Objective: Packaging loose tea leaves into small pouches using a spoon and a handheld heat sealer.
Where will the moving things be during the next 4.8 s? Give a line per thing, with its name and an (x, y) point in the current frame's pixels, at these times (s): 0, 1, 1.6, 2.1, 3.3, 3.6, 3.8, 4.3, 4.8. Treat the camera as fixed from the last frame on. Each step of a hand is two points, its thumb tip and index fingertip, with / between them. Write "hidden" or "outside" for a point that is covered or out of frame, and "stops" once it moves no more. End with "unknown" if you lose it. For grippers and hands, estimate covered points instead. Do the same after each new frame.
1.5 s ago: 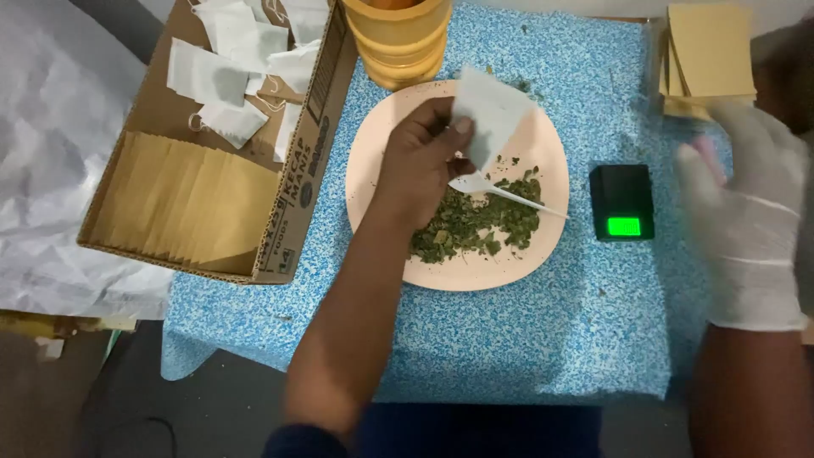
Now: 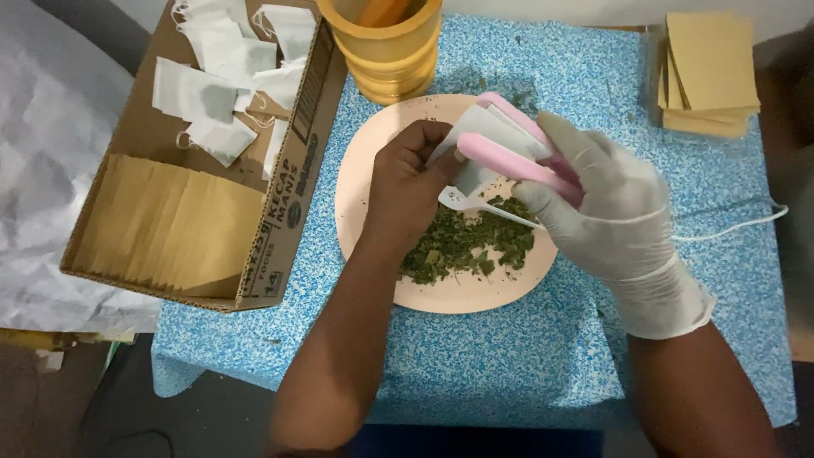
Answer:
white filled tea bag: (490, 140) (488, 172) (485, 153) (478, 154) (474, 167) stops
left hand: (463, 152)/(462, 140) (482, 160)/(478, 152) (411, 115)/(413, 103) (412, 73)/(416, 64) (460, 179)/(461, 166) (463, 185)/(465, 169) (461, 186)/(457, 178) stops
right hand: (521, 182)/(545, 115) (535, 174)/(547, 136) (533, 164)/(545, 140) (533, 167)/(536, 142) (524, 172)/(527, 156) stops

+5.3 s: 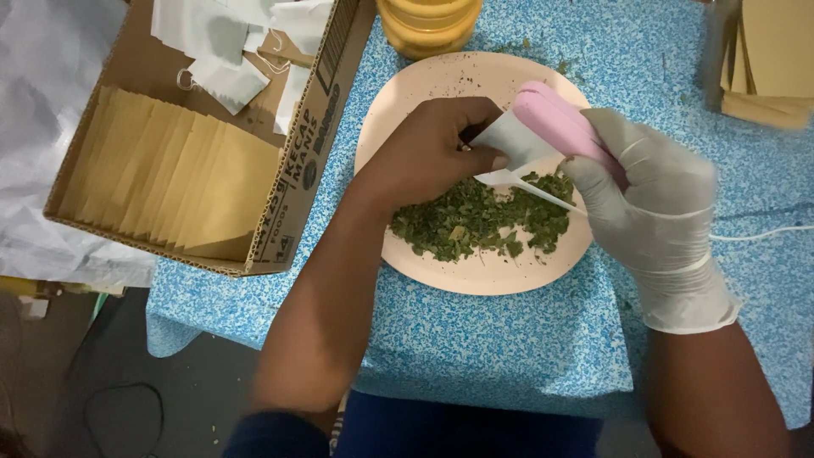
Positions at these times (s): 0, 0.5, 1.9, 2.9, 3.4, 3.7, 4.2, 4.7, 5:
left hand: (503, 156)/(476, 153) (504, 155)/(493, 152) (509, 147)/(491, 150) stops
right hand: (576, 150)/(574, 133) (576, 150)/(574, 133) (567, 153)/(579, 118) stops

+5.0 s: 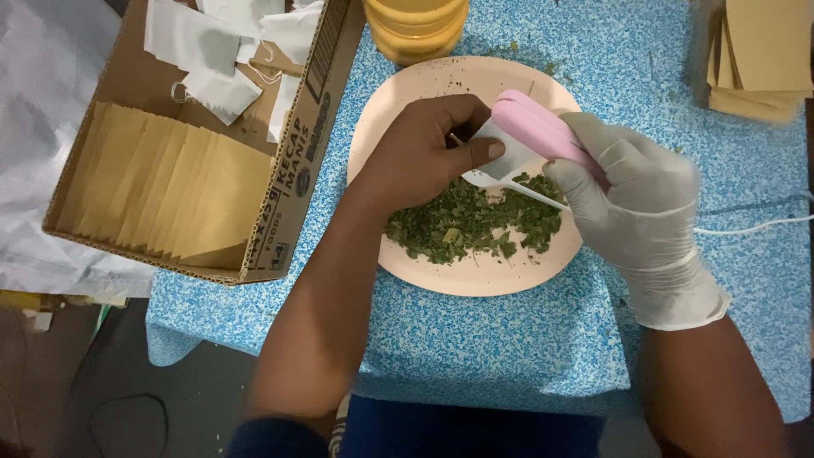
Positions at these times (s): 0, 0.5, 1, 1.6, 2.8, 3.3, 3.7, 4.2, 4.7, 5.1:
white filled tea bag: (506, 150) (505, 151) (507, 151) (507, 151) (507, 152) (506, 153) (520, 144) (550, 151) (568, 161) (540, 133)
pink handheld heat sealer: (549, 137) (549, 138) (548, 137) (548, 138) (547, 138) (546, 138) (655, 100) (792, 173) (753, 201) (789, 234)
left hand: (500, 146)/(478, 150) (498, 146)/(465, 150) (499, 144)/(469, 151) (501, 144)/(475, 151) (501, 146)/(464, 154) (502, 145)/(466, 154) (502, 140)/(476, 152) (522, 146)/(519, 146) (533, 159)/(536, 147) (503, 130)/(472, 146)
right hand: (555, 155)/(565, 118) (554, 156)/(566, 116) (550, 154)/(561, 115) (551, 154)/(563, 116) (551, 155)/(562, 117) (550, 156)/(558, 119) (642, 122)/(640, 74) (774, 189)/(794, 198) (724, 200)/(776, 194) (668, 188)/(719, 119)

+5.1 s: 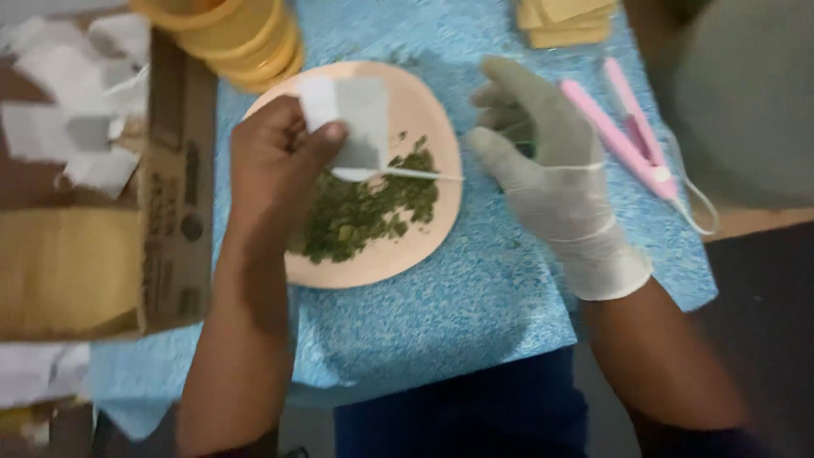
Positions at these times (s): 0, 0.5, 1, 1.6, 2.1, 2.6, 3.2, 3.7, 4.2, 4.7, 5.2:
white filled tea bag: (346, 122) (306, 200) (323, 222) stops
brown paper pouch: (570, 8) (570, 8) (570, 8) (570, 8) (570, 8) outside outside outside outside (286, 88) (308, 90)
left hand: (337, 127)/(314, 149) (305, 200)/(302, 189) (304, 212)/(298, 191) (301, 161)/(297, 136) (346, 82)/(347, 60) (326, 91)/(328, 79) (311, 94)/(317, 77) (307, 98)/(309, 83) (305, 93)/(300, 68) (275, 85)/(233, 40) (297, 94)/(241, 39)
right hand: (475, 135)/(488, 64) (329, 190)/(306, 141) (356, 210)/(327, 168) (494, 63)/(498, 32) (582, 27)/(565, 13) (574, 16)/(577, 5) (589, 11)/(596, 7) (604, 17)/(607, 6) outside (365, 99)/(358, 55) (387, 98)/(392, 65)

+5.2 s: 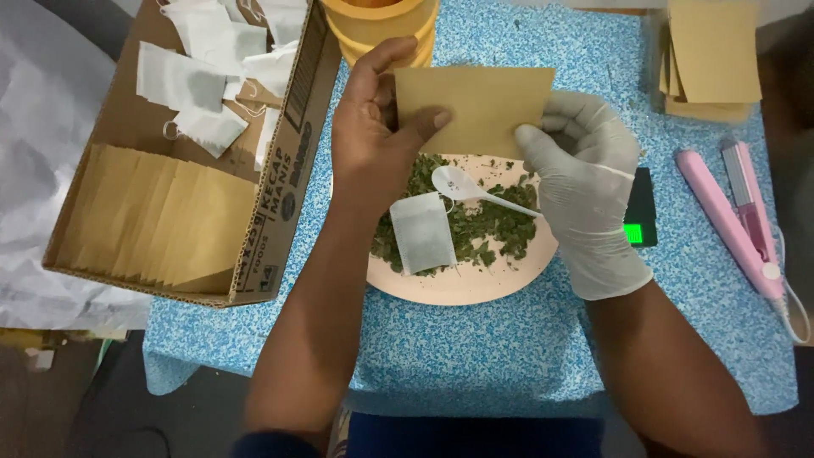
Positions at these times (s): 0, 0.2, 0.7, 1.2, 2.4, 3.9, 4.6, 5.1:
brown paper pouch: (473, 112) (476, 116) (506, 129) (496, 139) (504, 142) (522, 107) (504, 98) (480, 96)
left hand: (444, 109)/(412, 46) (436, 110)/(416, 54) (497, 184)/(498, 67) (456, 153)/(490, 71) (468, 170)/(497, 76) (485, 147)/(490, 85) (474, 141)/(481, 92) (465, 127)/(482, 91)
right hand: (526, 133)/(538, 103) (525, 132)/(534, 114) (518, 136)/(521, 121) (523, 146)/(504, 130) (521, 145)/(529, 92) (525, 132)/(505, 122) (508, 103)/(502, 124) (510, 121)/(497, 146)

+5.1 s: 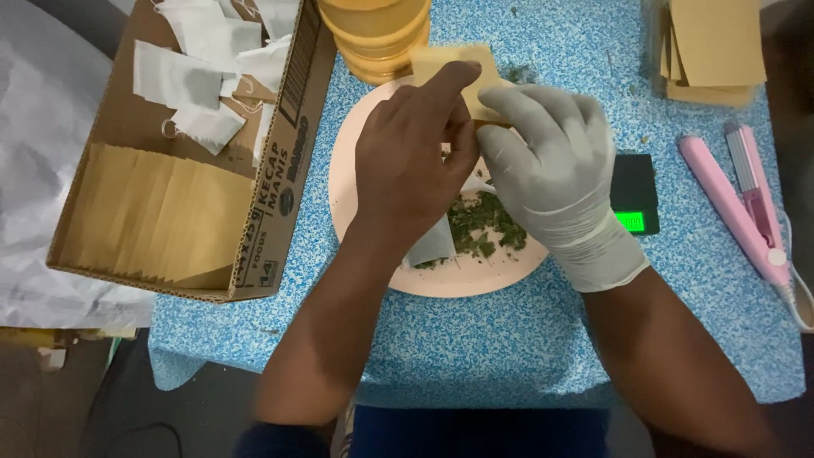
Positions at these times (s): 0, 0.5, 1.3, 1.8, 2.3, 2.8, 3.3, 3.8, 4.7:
brown paper pouch: (458, 76) (459, 68) (484, 106) (495, 117) (502, 101) (499, 112) (505, 100) (509, 127) (480, 138)
left hand: (458, 117)/(474, 78) (467, 116)/(485, 89) (441, 102)/(444, 91) (445, 108)/(444, 107) (455, 122)/(431, 72) (457, 123)/(448, 101) (441, 104)/(464, 88) (453, 127)/(480, 105) (442, 118)/(461, 101)
right hand: (503, 109)/(490, 134) (502, 111)/(494, 130) (512, 127)/(518, 94) (515, 139)/(504, 103) (526, 124)/(530, 98) (518, 142)/(508, 92) (537, 122)/(520, 87) (519, 149)/(506, 87) (496, 150)/(486, 121)

